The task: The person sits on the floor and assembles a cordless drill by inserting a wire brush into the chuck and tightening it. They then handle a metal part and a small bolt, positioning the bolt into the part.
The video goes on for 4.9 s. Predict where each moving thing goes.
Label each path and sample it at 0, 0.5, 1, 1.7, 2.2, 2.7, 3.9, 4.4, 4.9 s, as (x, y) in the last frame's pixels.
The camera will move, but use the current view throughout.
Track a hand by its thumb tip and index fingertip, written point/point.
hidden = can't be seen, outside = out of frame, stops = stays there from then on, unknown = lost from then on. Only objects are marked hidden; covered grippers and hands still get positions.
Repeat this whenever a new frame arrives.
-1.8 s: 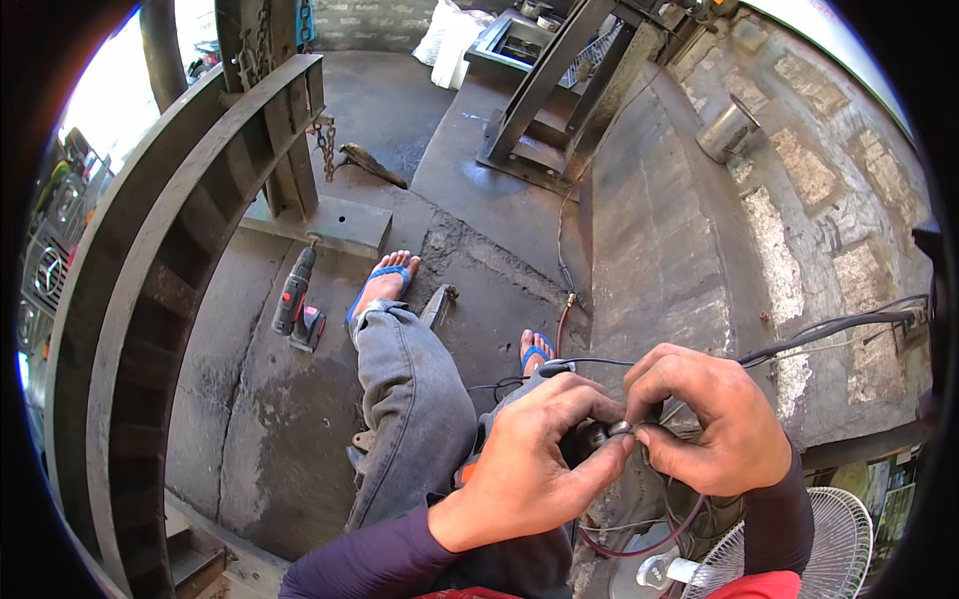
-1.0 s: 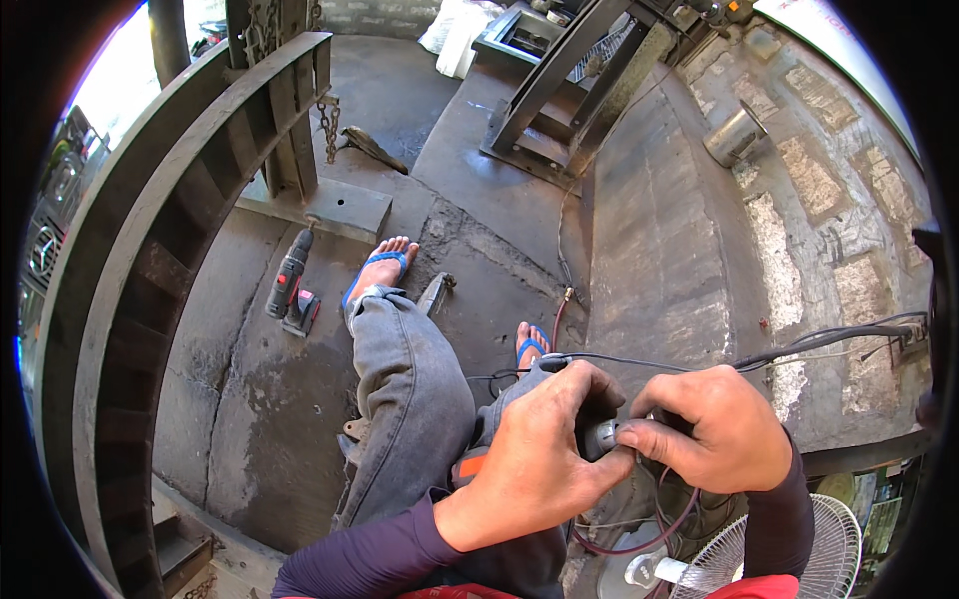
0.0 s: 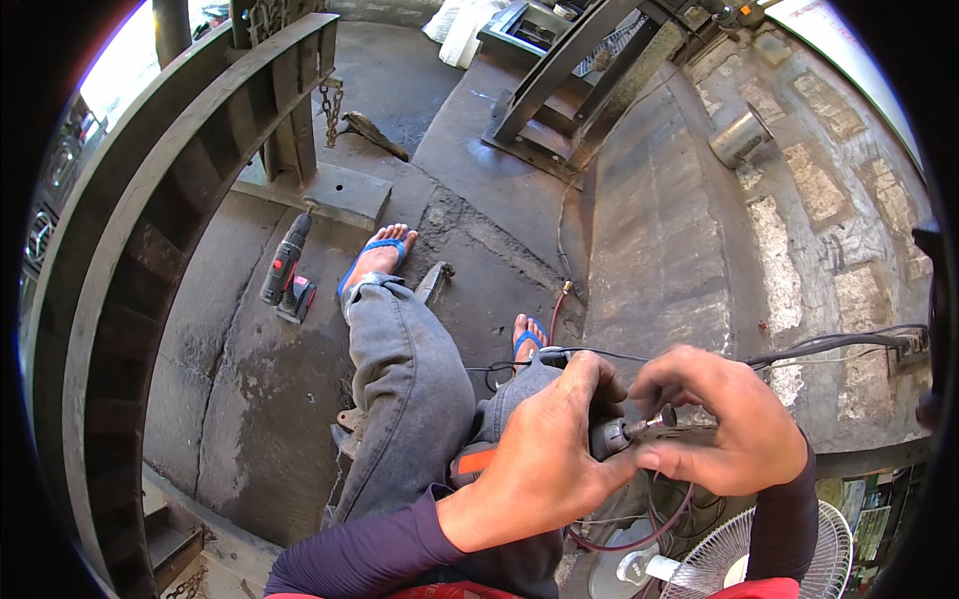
corded die grinder with orange label: (598, 440) (593, 443) (580, 453) (599, 458) (600, 455) (594, 454) (599, 454) (581, 454) (583, 456)
left hand: (628, 447)/(608, 389) (623, 456)/(606, 400) (607, 481)/(616, 408) (614, 483)/(619, 425) (613, 476)/(619, 421) (611, 473)/(612, 419) (616, 475)/(617, 418) (606, 480)/(606, 421) (606, 481)/(605, 423)
right hand: (650, 435)/(653, 415) (643, 447)/(637, 431) (633, 447)/(644, 427) (669, 468)/(667, 443) (651, 462)/(655, 439) (658, 459)/(641, 430) (665, 454)/(664, 436) (645, 461)/(655, 430) (644, 452)/(654, 424)

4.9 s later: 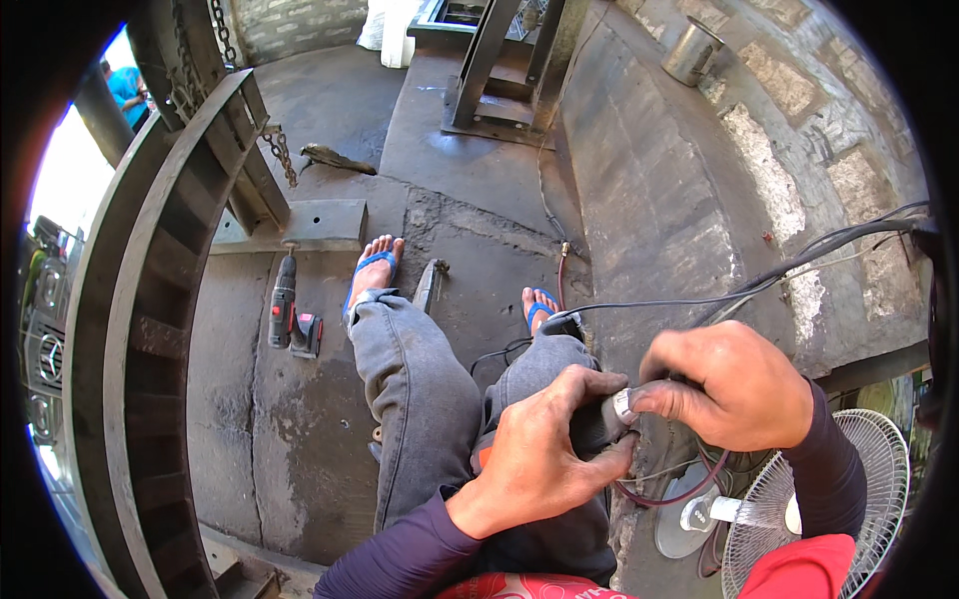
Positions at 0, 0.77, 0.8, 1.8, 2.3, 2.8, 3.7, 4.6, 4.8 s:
corded die grinder with orange label: (595, 422) (594, 422) (594, 422) (597, 422) (597, 422) (598, 423) (588, 423) (551, 507) (533, 495)
small metal grinding bit: hidden (660, 388) (658, 387) hidden hidden (658, 392) (683, 374) (635, 436) (609, 438)
left hand: (625, 443)/(610, 384) (621, 443)/(608, 384) (622, 443)/(608, 383) (625, 444)/(609, 385) (625, 443)/(610, 384) (624, 444)/(609, 383) (615, 448)/(603, 387) (569, 539)/(581, 486) (557, 522)/(555, 485)
right hand: (653, 408)/(656, 376) (643, 421)/(645, 389) (645, 419)/(648, 388) (651, 418)/(649, 395) (651, 421)/(653, 394) (653, 421)/(656, 392) (674, 404)/(674, 372) (640, 447)/(622, 425) (627, 442)/(608, 418)

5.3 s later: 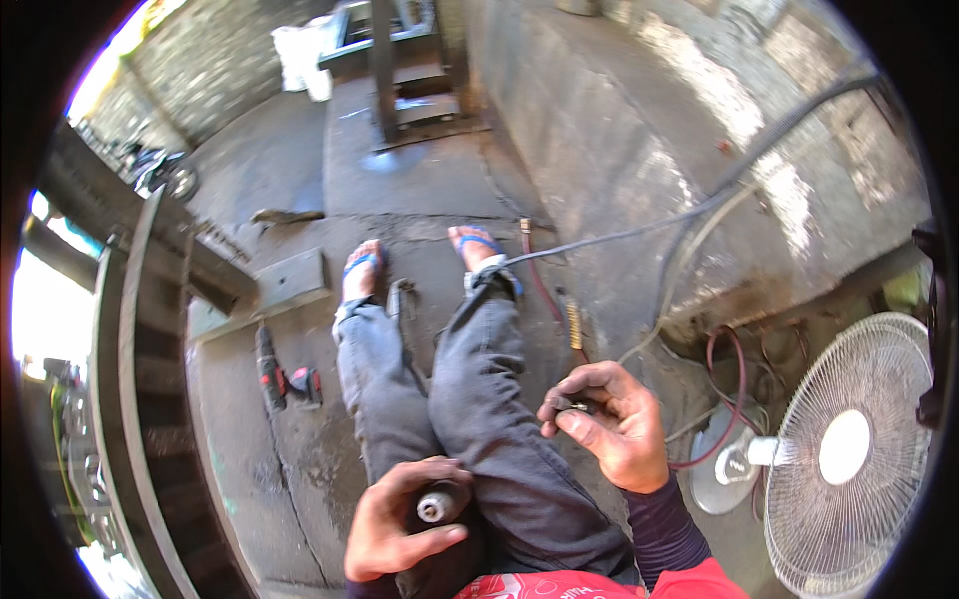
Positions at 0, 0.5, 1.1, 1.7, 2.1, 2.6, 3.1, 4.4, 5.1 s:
black and red cordless drill with wire brush: (276, 374) (276, 374) (274, 373) (254, 400) (331, 395) (413, 376) (415, 380) (409, 390) (412, 395)
corded die grinder with orange label: (436, 505) (460, 486) stops
small metal grinding bit: (572, 404) (656, 382) (767, 218) (753, 213) hidden hidden hidden hidden hidden
left hand: (466, 537)/(454, 475) (257, 362)/(249, 360) (274, 361)/(267, 363) (230, 386)/(233, 383) (370, 386)/(331, 372) (431, 396)/(409, 348) (374, 349)/(435, 313) (386, 362)/(387, 323) (396, 362)/(384, 325)
right hand: (566, 421)/(564, 386) (644, 402)/(653, 373) (756, 224)/(762, 217) (751, 252)/(768, 235) (647, 322)/(645, 289) (442, 400)/(434, 348) (428, 426)/(431, 356) (420, 442)/(423, 361) (450, 443)/(423, 354)

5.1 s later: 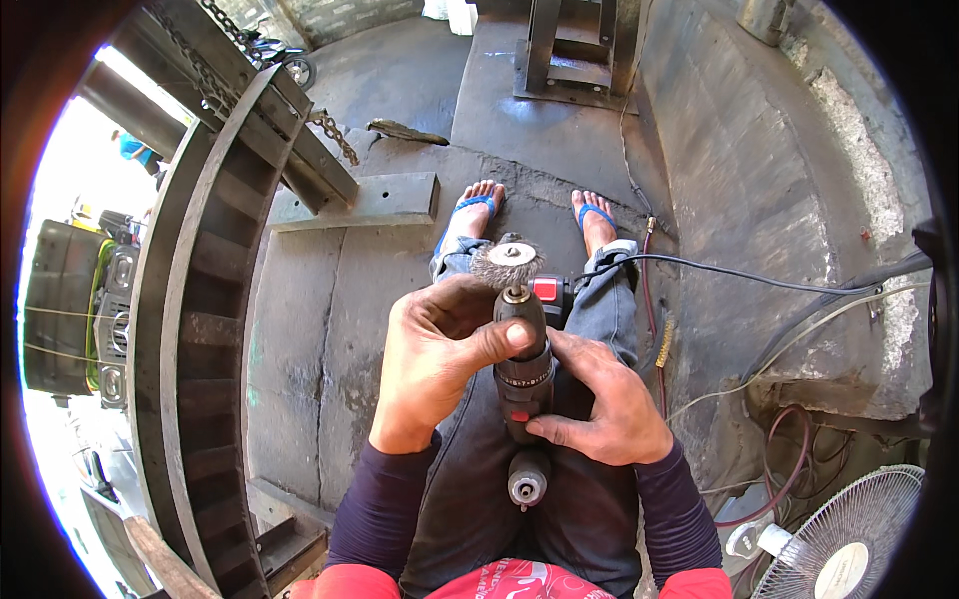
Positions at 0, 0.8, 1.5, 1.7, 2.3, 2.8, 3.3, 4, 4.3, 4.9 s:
black and red cordless drill with wire brush: (523, 371) (500, 384) (475, 386) (467, 375) (464, 372) (458, 364) (463, 368) stops
left hand: (531, 334)/(519, 285) (388, 385)/(405, 321) (345, 363)/(379, 336) (312, 332)/(374, 290) (386, 297)/(405, 321) (404, 276)/(408, 290) (415, 289)/(417, 296) (419, 288)/(423, 300) (424, 291)/(427, 300) (433, 325)/(434, 312)
right hand: (535, 431)/(543, 328) (518, 447)/(526, 334) (507, 411)/(508, 343) (495, 384)/(496, 336) (491, 378)/(494, 328) (522, 391)/(470, 311) (526, 380)/(478, 321) (529, 380)/(482, 325) (530, 379)/(484, 325) (541, 383)/(488, 328)

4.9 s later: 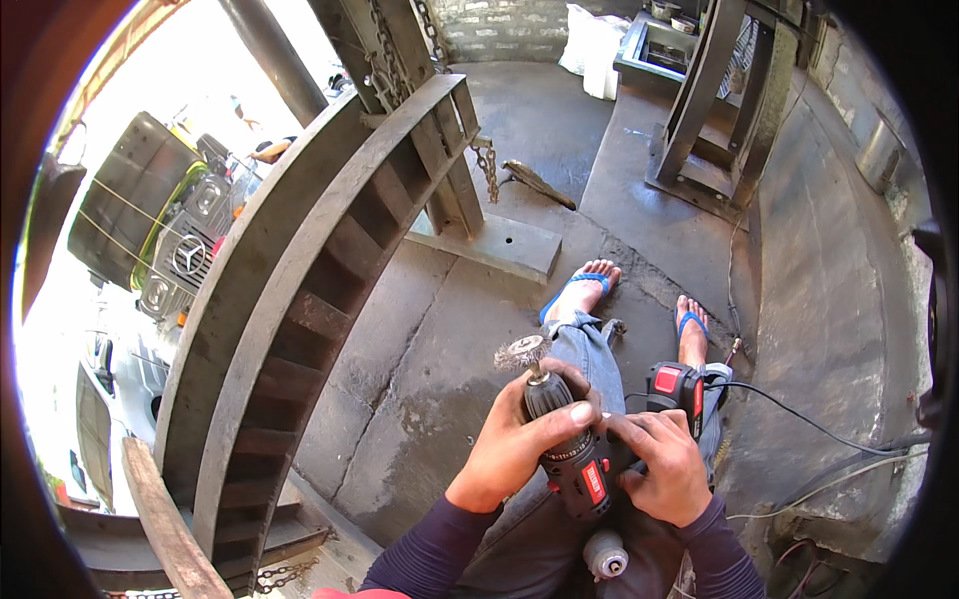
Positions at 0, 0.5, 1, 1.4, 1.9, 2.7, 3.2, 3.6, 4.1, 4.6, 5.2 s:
black and red cordless drill with wire brush: (581, 449) (607, 433) (611, 437) (624, 459) (650, 455) (668, 467) (685, 475) (680, 468) (693, 470) (680, 477) (673, 479)
left hand: (585, 408)/(580, 393) (628, 444)/(620, 428) (630, 480)/(627, 427) (633, 496)/(630, 430) (660, 500)/(663, 451) (706, 529)/(714, 467) (717, 535)/(729, 477) (710, 482)/(701, 439) (690, 494)/(701, 439) (690, 502)/(694, 449) (679, 513)/(689, 456)
right hand: (629, 474)/(610, 417) (650, 470)/(652, 382) (603, 471)/(590, 397) (595, 485)/(609, 421) (610, 528)/(681, 450) (741, 486)/(751, 446) (780, 474)/(760, 453) (719, 506)/(728, 483) (698, 467)/(715, 449) (715, 490)/(728, 442) (708, 496)/(722, 449)

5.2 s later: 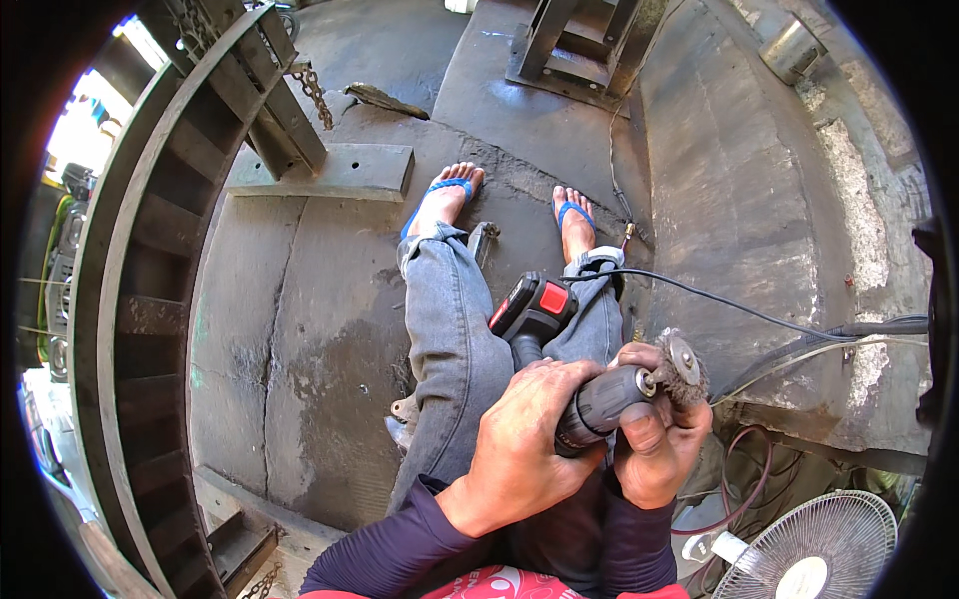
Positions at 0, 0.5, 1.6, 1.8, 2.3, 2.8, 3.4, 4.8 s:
black and red cordless drill with wire brush: (577, 401) (582, 402) (573, 403) (575, 409) (572, 411) (575, 409) (585, 425) (563, 424)
left hand: (599, 436)/(592, 370) (607, 463)/(612, 384) (580, 452)/(580, 356) (585, 457)/(583, 356) (560, 473)/(578, 369) (563, 467)/(572, 369) (576, 497)/(592, 405) (510, 408)/(535, 355)
right hand: (626, 424)/(633, 355) (656, 434)/(630, 360) (607, 429)/(625, 365) (604, 446)/(625, 370) (588, 469)/(605, 372) (578, 472)/(611, 380) (592, 503)/(632, 420) (604, 492)/(636, 406)

